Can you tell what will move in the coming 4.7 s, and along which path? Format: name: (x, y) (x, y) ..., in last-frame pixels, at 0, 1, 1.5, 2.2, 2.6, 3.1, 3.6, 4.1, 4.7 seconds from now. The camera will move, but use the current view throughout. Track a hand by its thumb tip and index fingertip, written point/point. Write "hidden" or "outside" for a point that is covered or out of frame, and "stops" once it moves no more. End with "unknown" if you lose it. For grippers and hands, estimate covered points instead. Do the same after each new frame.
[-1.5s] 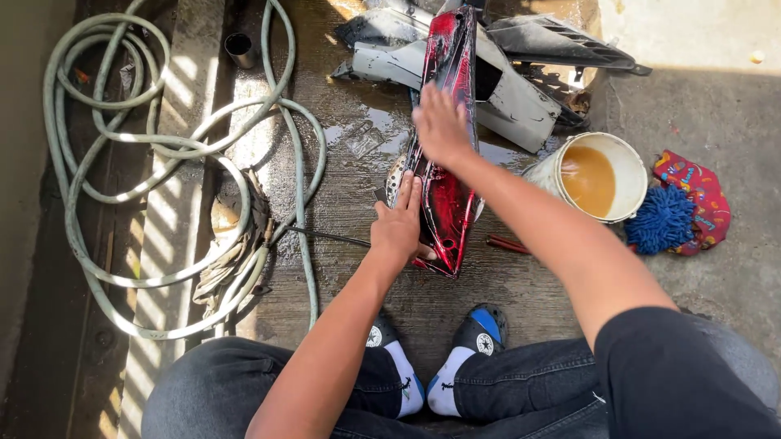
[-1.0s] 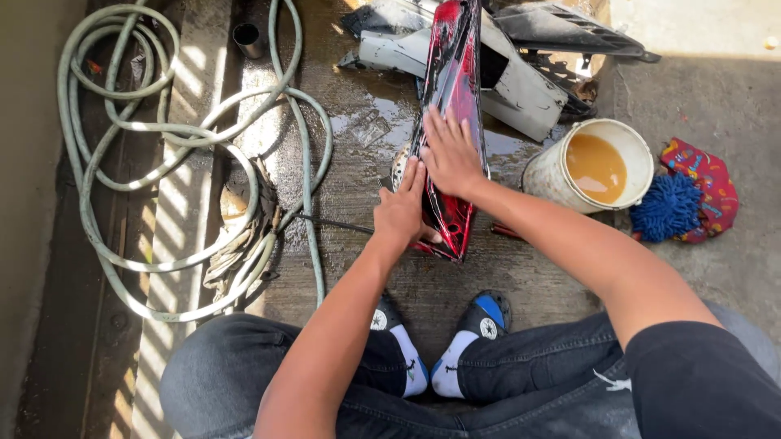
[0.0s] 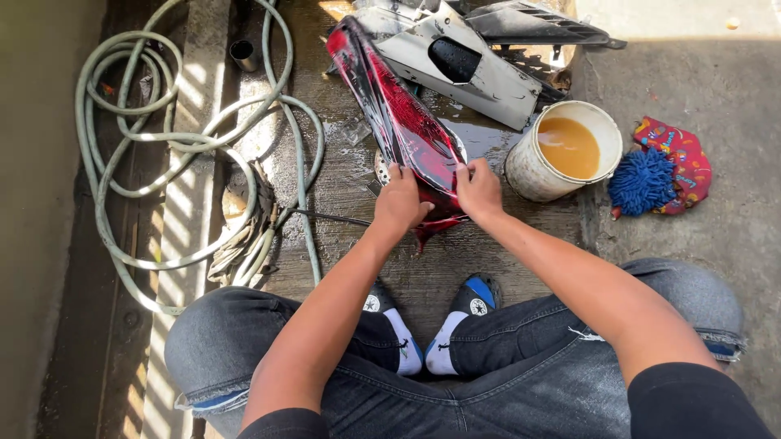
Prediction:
red and black motorcycle fairing panel: (403, 128) (370, 176) (366, 166) (373, 167) (368, 163) stops
folded reddish-brown sandpaper: (497, 216) (497, 216) (488, 218) (544, 190) (517, 143) (452, 135) (456, 162) (452, 143) (441, 152)
left hand: (430, 208)/(405, 171) (401, 216)/(415, 142) (403, 207)/(408, 137) (416, 206)/(415, 138) (423, 210)/(416, 136) (416, 200)/(413, 135) stops
right hand: (458, 167)/(466, 173) (505, 123)/(495, 129) (494, 231)/(495, 221) (538, 186)/(531, 185) (507, 146)/(509, 133) (466, 146)/(446, 133) (458, 175)/(442, 162) (444, 170)/(446, 140) (458, 175)/(434, 154)

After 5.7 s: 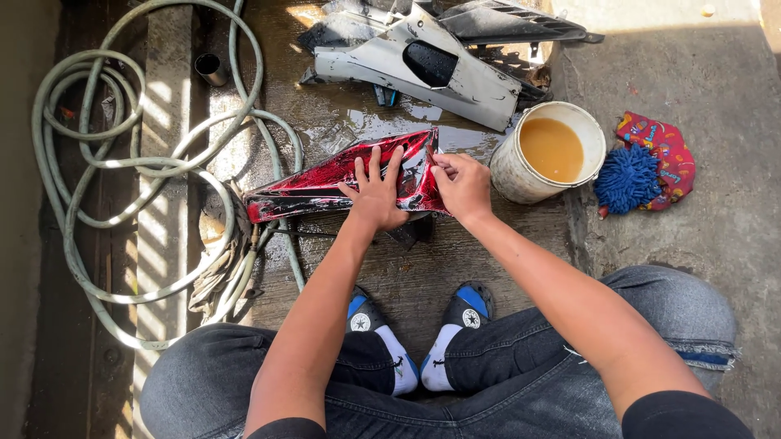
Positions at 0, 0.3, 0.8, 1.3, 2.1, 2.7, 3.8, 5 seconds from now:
folded reddish-brown sandpaper: (433, 156) (431, 156) (436, 137) (431, 136) (425, 157) (432, 136) (432, 174) (422, 200)
right hand: (435, 170)/(435, 157) (436, 167)/(432, 157) (443, 148)/(438, 138) (441, 144)/(431, 136) (433, 164)/(424, 160) (438, 142)/(433, 133) (438, 177)/(429, 178) (428, 198)/(419, 202)

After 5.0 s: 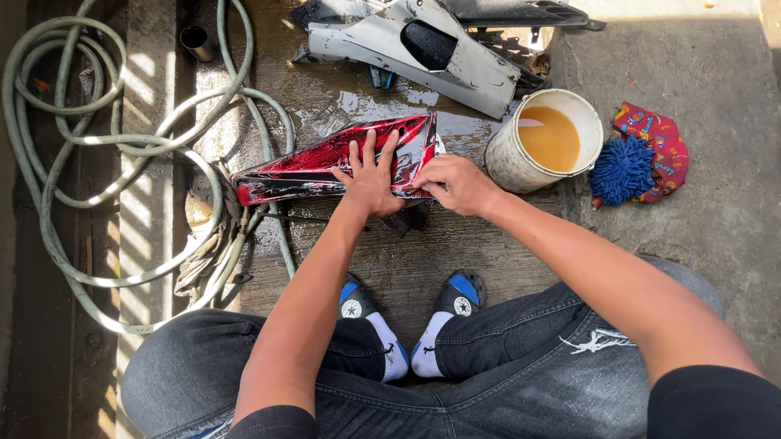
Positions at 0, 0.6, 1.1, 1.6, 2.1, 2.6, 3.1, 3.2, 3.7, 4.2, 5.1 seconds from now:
folded reddish-brown sandpaper: (420, 185) (429, 193) (426, 202) (435, 202) (428, 207) (428, 187) (417, 191) (421, 178) (403, 192) (407, 193) (424, 194)
left hand: (401, 202)/(394, 132) (408, 206)/(394, 132) (408, 205)/(393, 131) (407, 203)/(391, 131) (408, 203)/(392, 132) (407, 194)/(391, 133) (404, 185)/(392, 133) (404, 183)/(392, 134) (401, 178)/(392, 135) stops
right hand: (426, 184)/(417, 188) (439, 185)/(431, 190) (439, 192)/(430, 201) (449, 193)/(439, 200) (440, 198)/(431, 206) (439, 180)/(430, 189) (428, 185)/(420, 192) (431, 173)/(423, 180) (415, 185)/(406, 193) (415, 189)/(407, 196) (434, 186)/(426, 194)

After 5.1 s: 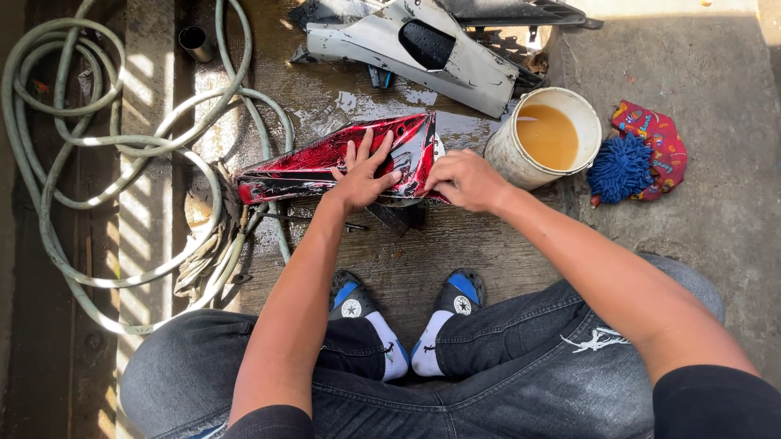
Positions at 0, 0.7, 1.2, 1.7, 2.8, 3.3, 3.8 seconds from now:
folded reddish-brown sandpaper: (425, 191) (430, 197) (410, 204) (418, 177) (418, 178) (407, 187) (424, 178)
right hand: (435, 184)/(427, 192) (440, 188)/(431, 197) (421, 198)/(416, 202) (428, 175)/(422, 177) (428, 174)/(422, 178) (417, 186)/(410, 191) (432, 174)/(425, 178)

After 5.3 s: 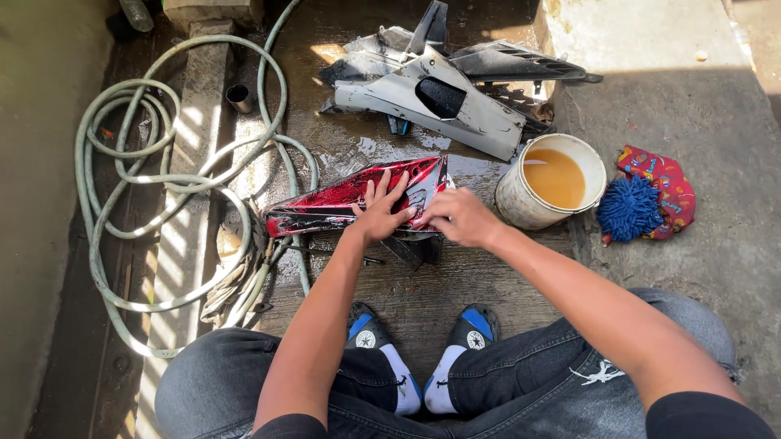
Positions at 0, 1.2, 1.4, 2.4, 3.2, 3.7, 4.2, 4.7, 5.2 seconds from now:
folded reddish-brown sandpaper: (421, 222) (430, 217) (422, 231) (441, 231) (441, 243) (423, 227) (427, 208) (433, 188) (442, 178)
right hand: (430, 219)/(422, 226) (439, 215)/(433, 221) (433, 223)/(426, 231) (450, 219)/(443, 227) (451, 232)/(444, 241) (432, 220)/(426, 228) (437, 203)/(430, 207) (441, 193)/(438, 190) (444, 185)/(442, 181)

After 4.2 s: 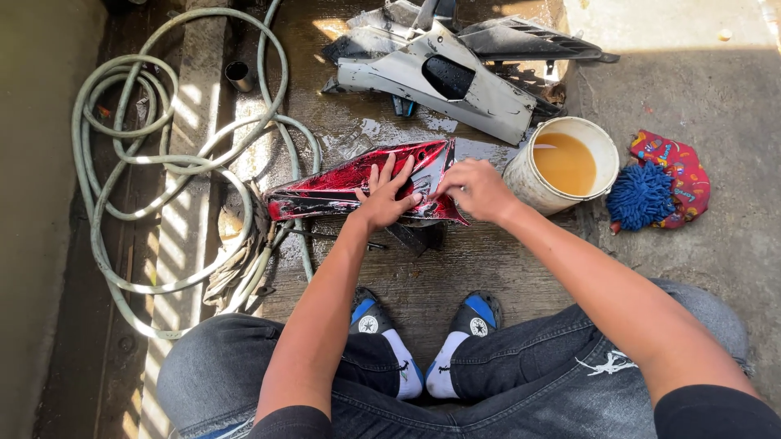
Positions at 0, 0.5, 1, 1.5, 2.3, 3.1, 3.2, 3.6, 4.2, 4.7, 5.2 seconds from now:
red and black motorcycle fairing panel: (364, 185) (366, 186) (366, 186) (365, 187) (373, 188) (357, 201) (359, 202) (366, 207) (371, 205) (350, 207) (362, 215)
folded reddish-brown sandpaper: (436, 195) (443, 174) (452, 164) (439, 175) (507, 155) (502, 143) (503, 139) (568, 122) (533, 128) (448, 181) (452, 172)
left hand: (420, 196)/(413, 156) (420, 197)/(413, 158) (422, 198)/(414, 158) (421, 197)/(414, 157) (391, 232)/(408, 155) (424, 231)/(432, 155) (428, 229)/(432, 154) (432, 227)/(432, 153) (441, 218)/(432, 160) (439, 223)/(431, 163) (435, 222)/(427, 163)
right hand: (446, 190)/(439, 194) (451, 180)/(448, 176) (454, 172)/(453, 167) (450, 183)/(443, 179) (509, 140)/(506, 128) (506, 133)/(512, 124) (509, 129)/(516, 120) (566, 115)/(564, 107) (536, 135)/(525, 126) (458, 197)/(443, 186) (445, 206)/(449, 176)

